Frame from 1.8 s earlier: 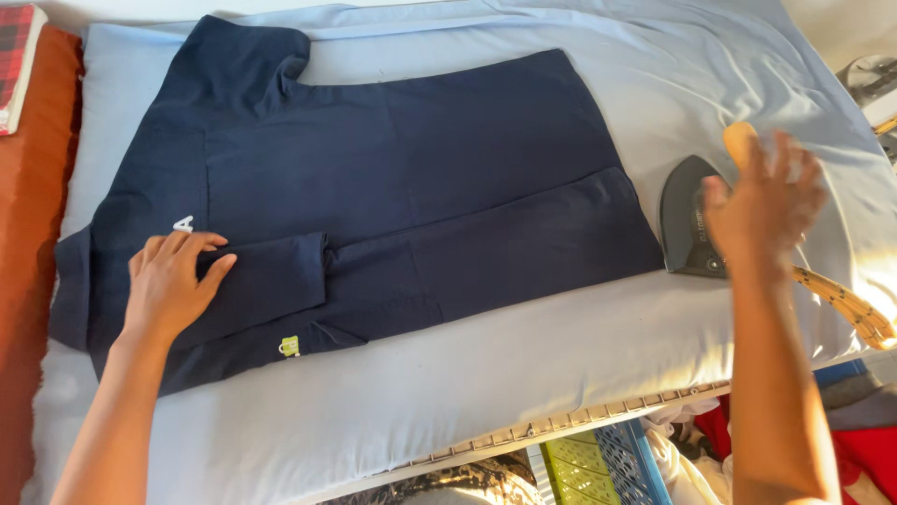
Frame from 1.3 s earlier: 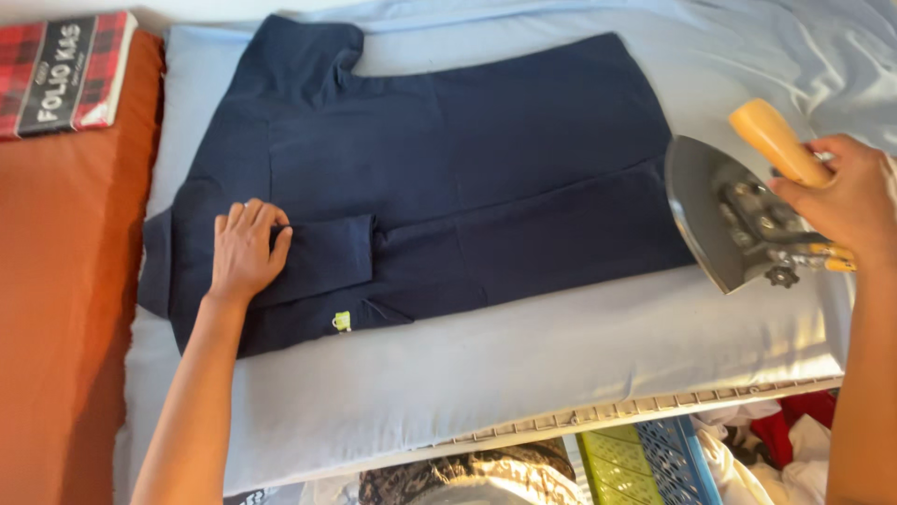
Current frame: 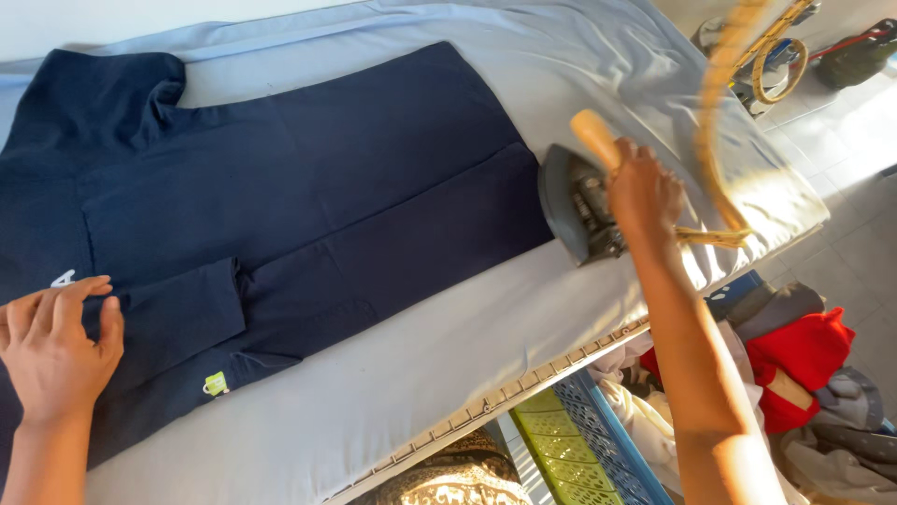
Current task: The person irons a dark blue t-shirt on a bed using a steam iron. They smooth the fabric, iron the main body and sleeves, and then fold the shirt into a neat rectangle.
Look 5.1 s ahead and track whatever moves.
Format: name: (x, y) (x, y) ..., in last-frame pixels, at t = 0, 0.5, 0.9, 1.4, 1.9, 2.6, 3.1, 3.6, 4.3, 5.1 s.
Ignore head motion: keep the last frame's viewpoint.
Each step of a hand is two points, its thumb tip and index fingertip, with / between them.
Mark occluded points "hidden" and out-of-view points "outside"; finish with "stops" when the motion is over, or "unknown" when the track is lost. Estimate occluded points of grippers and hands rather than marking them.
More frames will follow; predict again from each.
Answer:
black steam iron with wooden handle: (591, 196) (595, 170) (595, 170) (595, 170) (629, 150) (520, 219) (476, 133) (425, 125) (309, 131) (237, 186)
dark blue shirt: (259, 231) (259, 231) (268, 215) (287, 247) stops
left hand: (108, 310)/(102, 301) (152, 408)/(145, 383) (57, 440)/(98, 383) (74, 460)/(81, 426) (448, 243)/(457, 207) (383, 192)/(380, 167) (304, 201)/(276, 155) (240, 201)/(206, 157) (211, 194)/(193, 160) (171, 194)/(180, 168)
right hand: (613, 171)/(622, 146) (545, 231)/(526, 217) (561, 217)/(535, 212) (589, 234)/(576, 225) (650, 151)/(671, 131) (525, 207)/(519, 169) (473, 121)/(477, 80) (436, 109)/(449, 81) (325, 123)/(332, 89) (253, 170)/(268, 144)

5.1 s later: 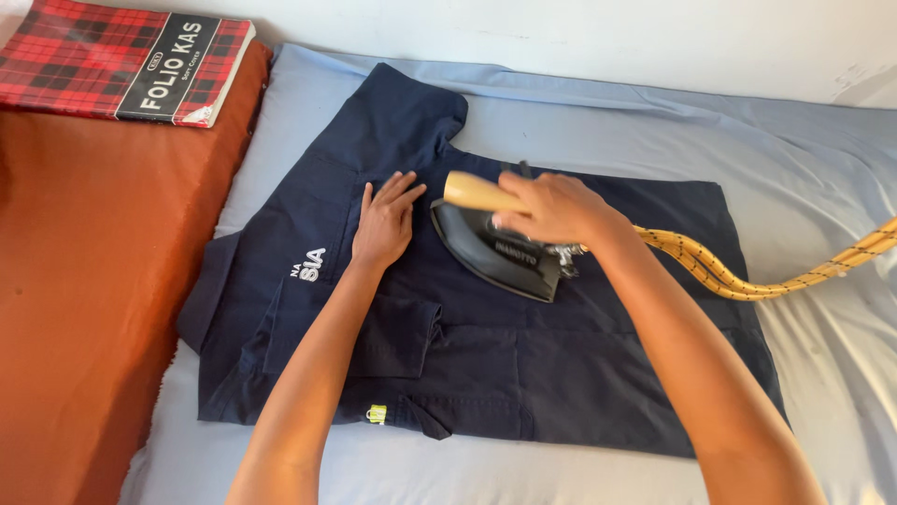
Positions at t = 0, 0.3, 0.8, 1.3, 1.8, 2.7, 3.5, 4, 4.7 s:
black steam iron with wooden handle: (500, 238) (484, 258) (461, 249) (368, 233) (339, 225) (369, 255) (465, 248) (606, 222) (675, 252)
left hand: (407, 203)/(423, 185) (379, 191)/(387, 160) (284, 223)/(288, 195) (273, 227)/(276, 201) (289, 221)/(227, 176) (287, 231)/(289, 200) (404, 225)/(383, 187) (429, 239)/(394, 203) (507, 251)/(485, 208)
right hand: (495, 218)/(513, 198) (478, 241)/(498, 219) (463, 229)/(473, 208) (362, 203)/(380, 191) (323, 198)/(327, 175) (375, 222)/(357, 206) (486, 219)/(477, 199) (637, 200)/(642, 179) (712, 238)/(719, 220)

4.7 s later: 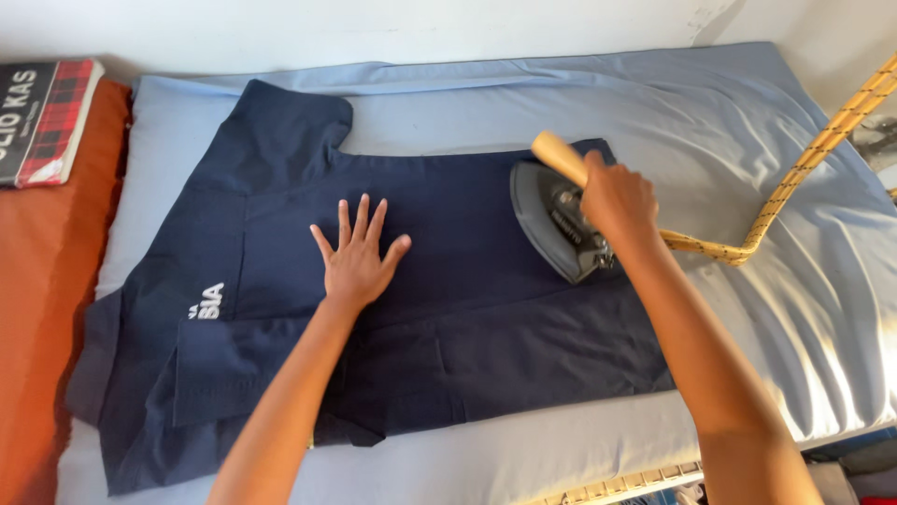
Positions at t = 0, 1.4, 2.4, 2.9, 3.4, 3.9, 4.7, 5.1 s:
black steam iron with wooden handle: (563, 210) (589, 201) (602, 174) (589, 210) (538, 191) (455, 188) (400, 204) (366, 248)
left hand: (405, 240)/(377, 202) (414, 246)/(381, 203) (418, 247)/(376, 204) (419, 248)/(378, 203) (412, 246)/(373, 203) (391, 234)/(363, 199) (328, 203)/(310, 183) (164, 254)/(170, 227)
right hand: (592, 191)/(594, 173) (618, 180)/(608, 160) (628, 160)/(642, 149) (615, 199)/(613, 175) (552, 170)/(553, 148) (457, 165)/(464, 143) (400, 172)/(412, 154) (342, 221)/(369, 199)

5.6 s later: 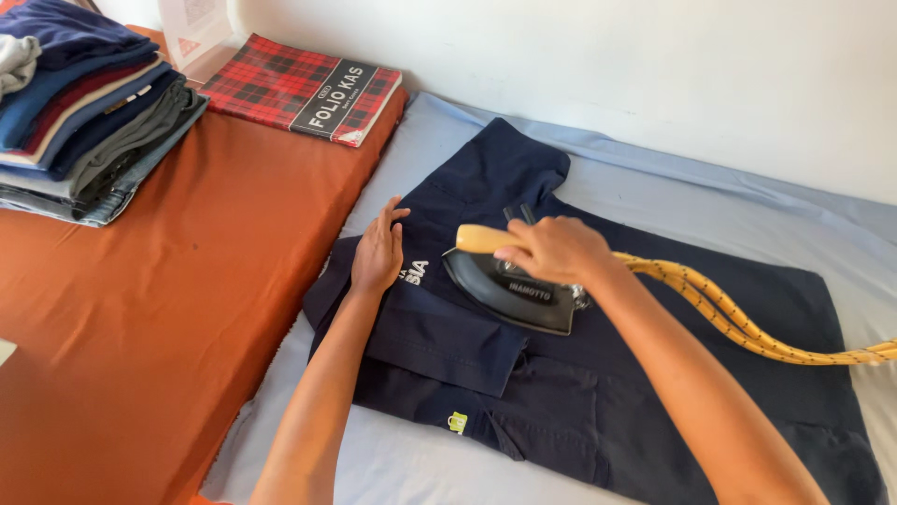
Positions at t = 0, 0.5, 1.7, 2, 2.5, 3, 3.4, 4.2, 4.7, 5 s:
black steam iron with wooden handle: (514, 281) (456, 228) (468, 242) (482, 219) (515, 290) (622, 264) (638, 317) (646, 303) (749, 317) (776, 297)
left hand: (398, 222)/(396, 196) (383, 212)/(370, 184) (399, 212)/(379, 178) (408, 217)/(413, 205) (422, 216)/(422, 218) (478, 216)/(440, 221) (539, 264)/(529, 229) (552, 273)/(543, 237) (548, 273)/(535, 235) (578, 264)/(549, 240)
right hand: (497, 250)/(520, 238) (434, 183)/(465, 182) (448, 200)/(481, 189) (468, 180)/(492, 170) (527, 263)/(526, 240) (642, 235)/(652, 221) (663, 295)/(652, 265) (674, 283)/(674, 264) (798, 291)/(805, 275) (812, 287)/(821, 266)

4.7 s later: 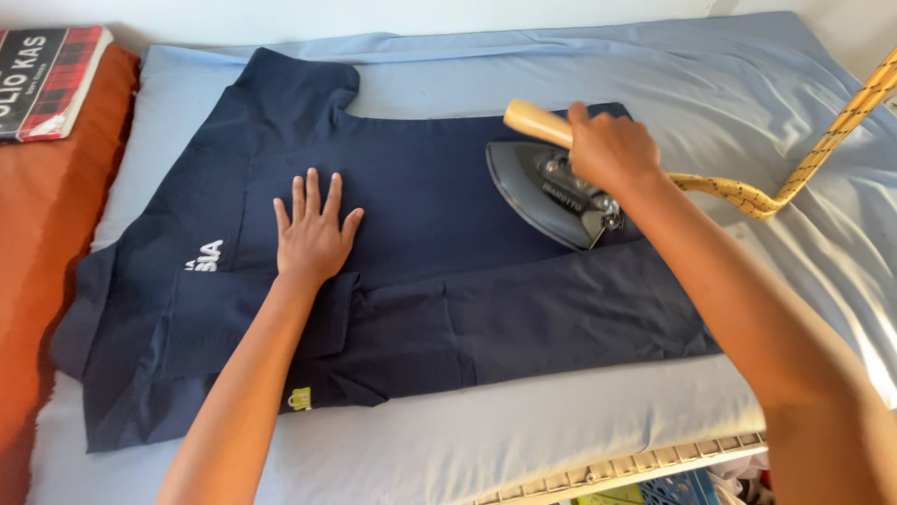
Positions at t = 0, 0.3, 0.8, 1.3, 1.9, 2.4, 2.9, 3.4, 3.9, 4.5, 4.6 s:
black steam iron with wooden handle: (555, 184) (578, 156) (599, 197) (646, 154) (666, 144) (629, 140) (580, 181) (559, 155) (517, 179) (460, 204) (448, 206)
left hand: (359, 212)/(333, 176) (390, 191)/(354, 175) (492, 194)/(468, 151) (496, 195)/(470, 151) (497, 194)/(472, 152) (495, 195)/(469, 152) (490, 196)/(465, 153) (442, 190)/(423, 142) (312, 238)/(289, 188) (306, 233)/(283, 184) (305, 234)/(282, 185)
right hand: (584, 144)/(585, 126) (600, 135)/(603, 113) (636, 177)/(632, 160) (673, 135)/(686, 113) (688, 123)/(706, 105) (661, 109)/(663, 96) (603, 152)/(592, 138) (584, 128)/(571, 103) (543, 143)/(532, 131) (480, 172)/(462, 158) (469, 168)/(456, 146)

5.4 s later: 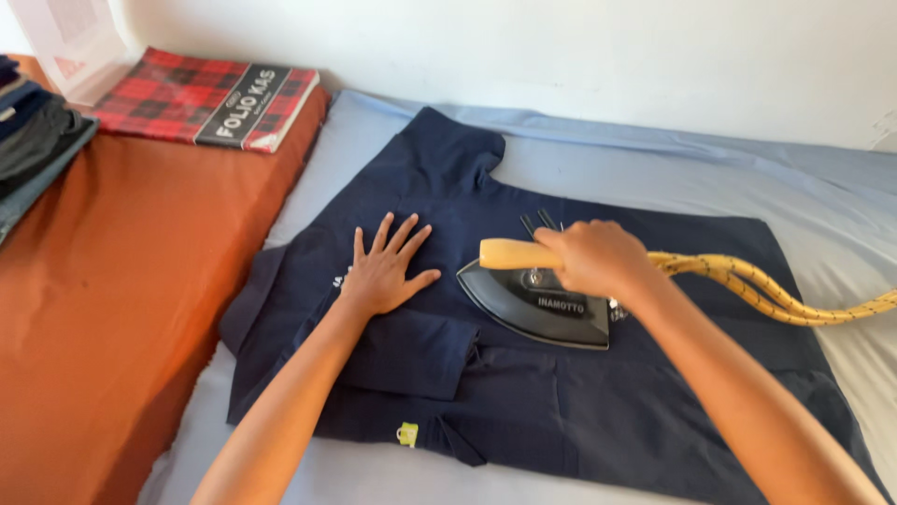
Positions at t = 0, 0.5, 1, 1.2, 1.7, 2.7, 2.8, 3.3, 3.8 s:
black steam iron with wooden handle: (540, 295) (504, 227) (488, 293) (457, 261) (415, 239) (528, 271) (569, 254) (632, 276) (752, 265)
left hand: (439, 275)/(426, 225) (427, 256)/(409, 213) (332, 245)/(335, 220) (327, 247)/(333, 224) (327, 243)/(314, 201) (354, 254)/(353, 226) (355, 256)/(355, 226) (484, 246)/(461, 211) (541, 283)/(522, 233)
right hand: (558, 267)/(543, 246) (525, 198)/(514, 179) (505, 254)/(497, 242) (475, 220)/(474, 205) (420, 204)/(398, 195) (555, 240)/(550, 220) (599, 223)/(600, 206) (662, 252)/(648, 226) (781, 244)/(795, 233)

